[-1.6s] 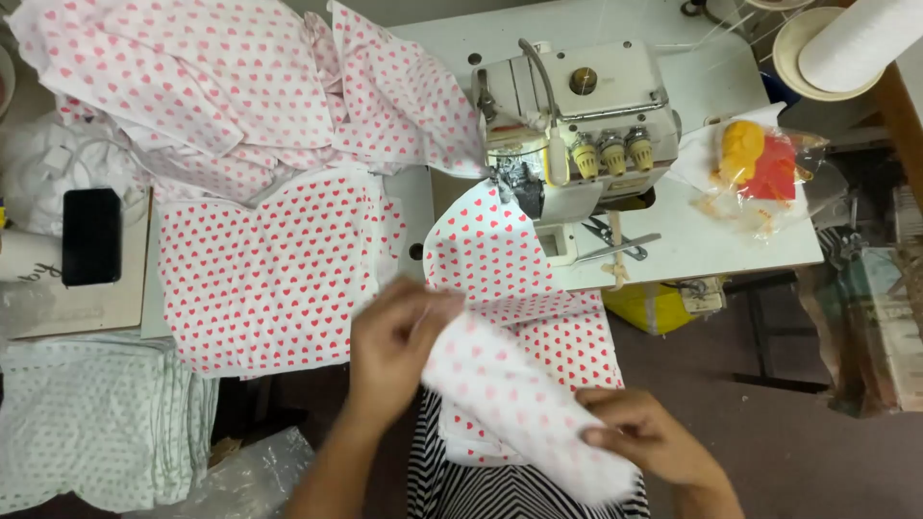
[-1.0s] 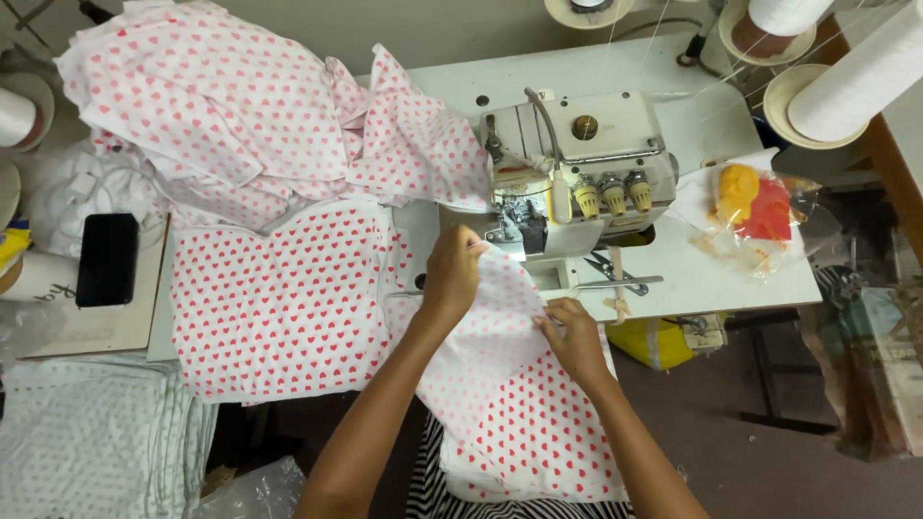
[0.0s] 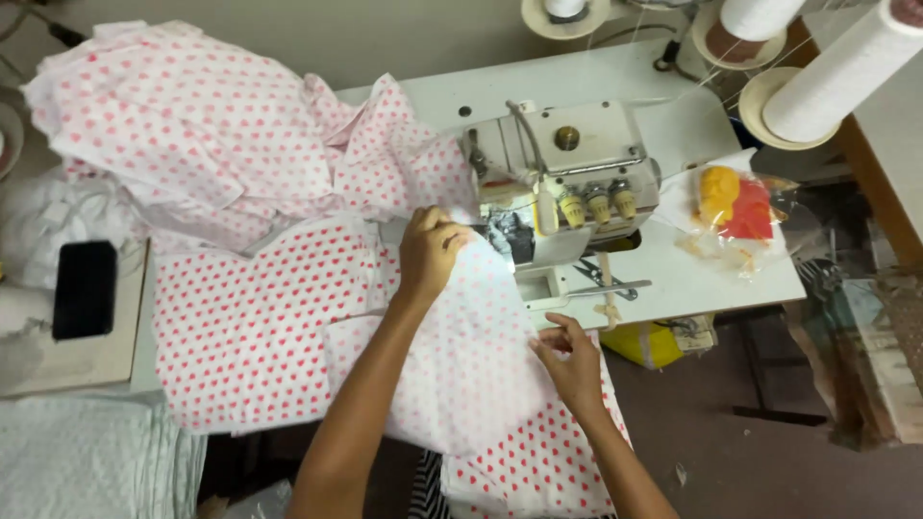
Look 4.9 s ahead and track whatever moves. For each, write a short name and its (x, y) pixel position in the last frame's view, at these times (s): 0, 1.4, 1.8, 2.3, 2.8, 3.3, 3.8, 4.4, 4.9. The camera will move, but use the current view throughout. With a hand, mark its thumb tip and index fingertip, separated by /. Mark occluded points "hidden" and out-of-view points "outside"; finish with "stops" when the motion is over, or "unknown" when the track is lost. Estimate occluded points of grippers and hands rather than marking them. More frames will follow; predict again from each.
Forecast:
heart-print fabric piece: (454, 353) (394, 285) (395, 228) (412, 226) (383, 180) (397, 171) stops
heart-print fabric piece: (252, 329) (252, 329) (252, 329) (252, 329) (252, 329) (236, 336) (322, 333) (399, 320) (412, 327)
clear snack bag with red label: (737, 213) (737, 213) (737, 213) (737, 213) (737, 213) (737, 213) (737, 213) (737, 213) (739, 194)
left hand: (466, 235)/(464, 233) (495, 286)/(483, 247) (473, 218)/(460, 179) (410, 246)/(370, 227) (364, 241)/(336, 219) (302, 254)/(304, 254) (417, 244)/(416, 244) (483, 328)/(471, 343) (467, 470)/(474, 463)
right hand: (530, 344)/(548, 315) (513, 334)/(507, 338) (501, 273)/(500, 291) (536, 316)/(541, 348) (480, 369)/(504, 402) (329, 323)/(350, 268) (427, 348)/(426, 332) (563, 355)/(560, 344) (722, 195)/(729, 215)

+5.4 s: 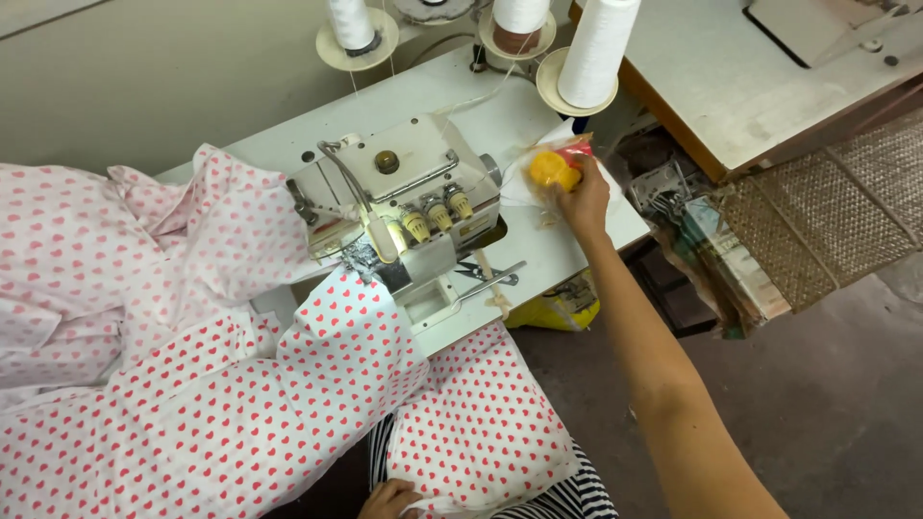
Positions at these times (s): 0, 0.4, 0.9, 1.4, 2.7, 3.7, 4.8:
heart-print fabric piece: (281, 404) (281, 404) (281, 404) (281, 404) (281, 404) (293, 434) (342, 297)
heart-print fabric piece: (476, 425) (476, 425) (476, 425) (473, 432) (371, 516) (299, 492) (331, 389)
yellow snack piece: (555, 170) (556, 176) (528, 269) hidden hidden hidden hidden
left hand: (424, 510)/(426, 492) (420, 505)/(421, 496) (399, 510)/(410, 496) (401, 516)/(407, 506) (298, 452)/(303, 446) (158, 468)/(148, 462) (311, 279)/(316, 270)
right hand: (554, 186)/(573, 159) (567, 196)/(564, 176) (551, 274)/(530, 250) outside outside (420, 441)/(417, 429) (412, 349)/(417, 326)

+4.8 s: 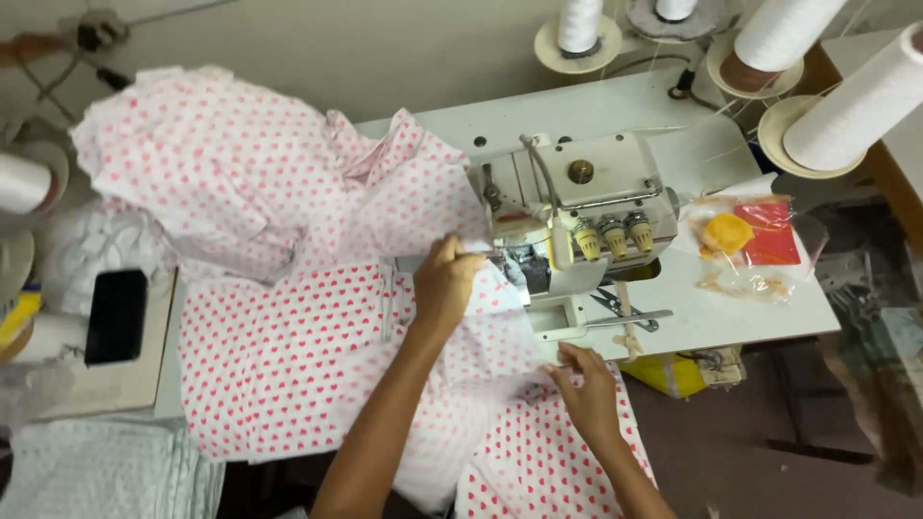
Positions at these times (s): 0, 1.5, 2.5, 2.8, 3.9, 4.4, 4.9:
heart-print fabric piece: (454, 368) (429, 331) (418, 263) (391, 195) (407, 200) stops
heart-print fabric piece: (274, 353) (274, 353) (274, 353) (274, 353) (345, 393) (410, 371) (434, 366)
left hand: (473, 261)/(481, 255) (500, 319)/(484, 281) (390, 262)/(385, 260) (305, 213)/(303, 194) (457, 287)/(457, 287) (489, 320)/(479, 287) (493, 475)/(496, 449)
right hand: (544, 362)/(554, 341) (524, 376)/(522, 393) (581, 367)/(589, 395) (542, 387)/(569, 419) (462, 391)/(462, 390) (557, 386)/(555, 387) (551, 481)/(546, 444)

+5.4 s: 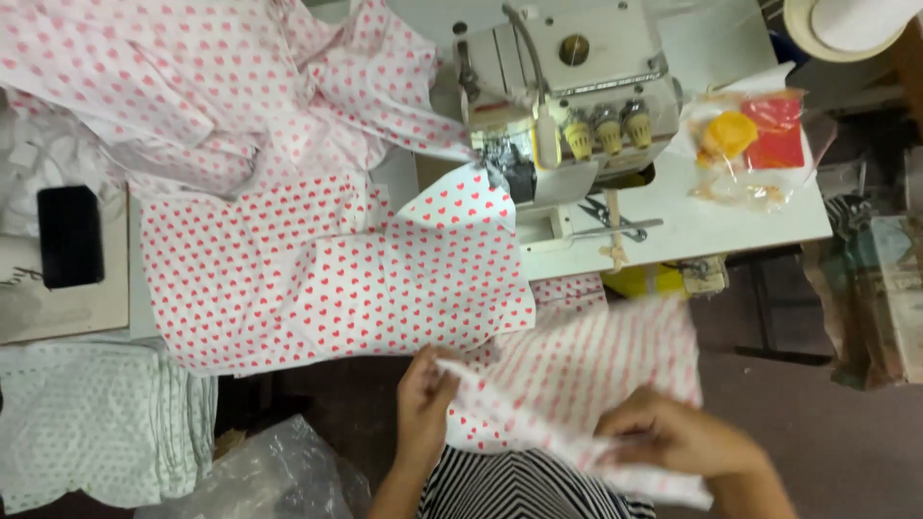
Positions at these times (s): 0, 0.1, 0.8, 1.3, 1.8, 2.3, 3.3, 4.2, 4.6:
heart-print fabric piece: (418, 274) (418, 274) (418, 290) (417, 304) (492, 298) hidden hidden hidden hidden
heart-print fabric piece: (577, 396) (508, 420) (461, 276) (417, 429) (474, 344) (435, 303) (464, 244) (383, 198) (376, 158)
left hand: (457, 368)/(456, 359) (415, 364)/(423, 358) (469, 200)/(456, 202) (307, 315)/(300, 306) (394, 312)/(396, 298) (394, 189)/(402, 180) (460, 165)/(453, 141) (470, 175)/(451, 134) (436, 116)/(412, 77)
right hand: (601, 462)/(608, 459) (570, 480)/(607, 468) (498, 282)/(498, 284) (551, 373)/(548, 353) (605, 327)/(601, 314) (550, 336)/(560, 326) (507, 254)/(505, 258) (499, 248)/(494, 256) (497, 208)/(498, 235)

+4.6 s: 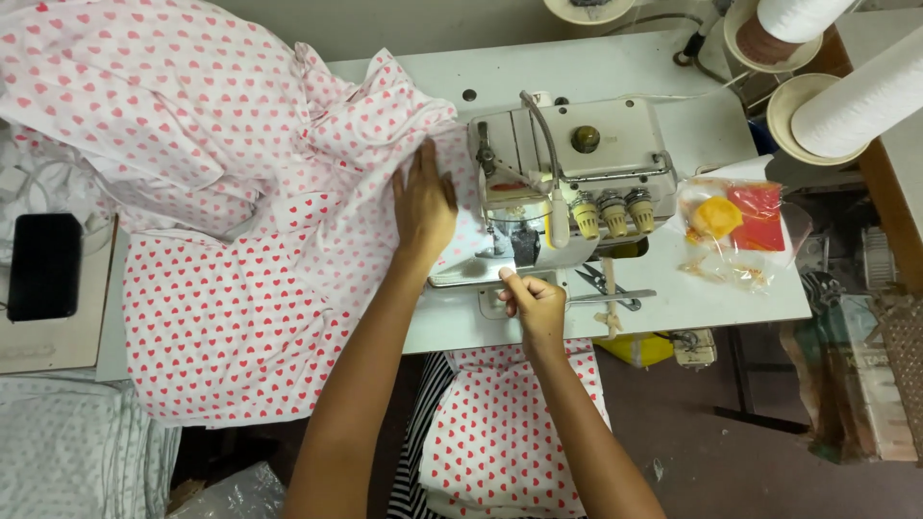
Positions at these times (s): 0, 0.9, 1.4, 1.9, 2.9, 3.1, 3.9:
heart-print fabric piece: (387, 216) (399, 157) stops
heart-print fabric piece: (224, 329) (224, 329) (238, 349) (346, 358) (407, 326) stops
heart-print fabric piece: (505, 432) (505, 432) (505, 432) (505, 432) (505, 432) (516, 433) (480, 447)
left hand: (447, 180)/(427, 143) (349, 256)/(335, 238) (308, 264)/(310, 258) (450, 269)/(453, 266) (430, 465)/(430, 464) (438, 450)/(440, 442) (464, 299)/(454, 303)
right hand: (501, 274)/(502, 300) (530, 367)/(547, 401) (317, 333)/(334, 293) (445, 367)/(450, 367) (557, 422)/(547, 409) (509, 474)/(504, 436) (523, 479)/(524, 480)

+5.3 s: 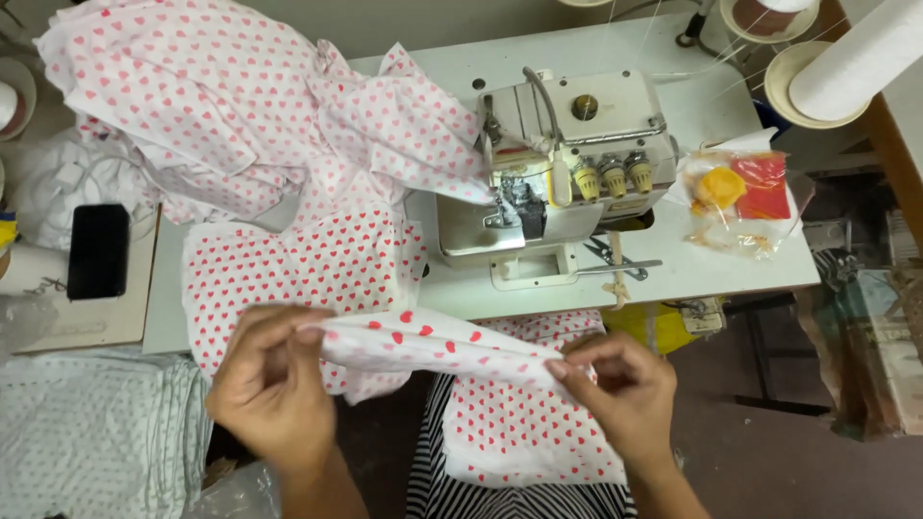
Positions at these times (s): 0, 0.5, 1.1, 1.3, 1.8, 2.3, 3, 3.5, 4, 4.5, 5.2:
heart-print fabric piece: (433, 358) (473, 287) (477, 279) (471, 273) (402, 263) (398, 216) (378, 127) (395, 134) stops
heart-print fabric piece: (288, 281) (288, 281) (288, 281) (288, 281) (288, 281) (288, 281) (288, 281) (288, 281) (247, 326) (288, 295) (397, 306)
left hand: (321, 310)/(321, 311) (488, 226)/(485, 221) (479, 216)/(479, 200) (457, 215)/(433, 189) (483, 262)/(476, 230) (473, 181)/(461, 143) (317, 138)/(316, 126) (380, 247)/(375, 244) (344, 266)/(344, 263) (271, 285)/(266, 290) (491, 246)/(480, 207)
right hand: (554, 367)/(571, 365) (513, 288)/(526, 272) (518, 300)/(517, 301) (509, 273)/(508, 277) (510, 318)/(508, 323) (508, 248)/(512, 272) (556, 337)/(569, 367) (471, 332)/(488, 356) (358, 308)/(376, 260) (339, 338)/(340, 323) (513, 348)/(534, 371)

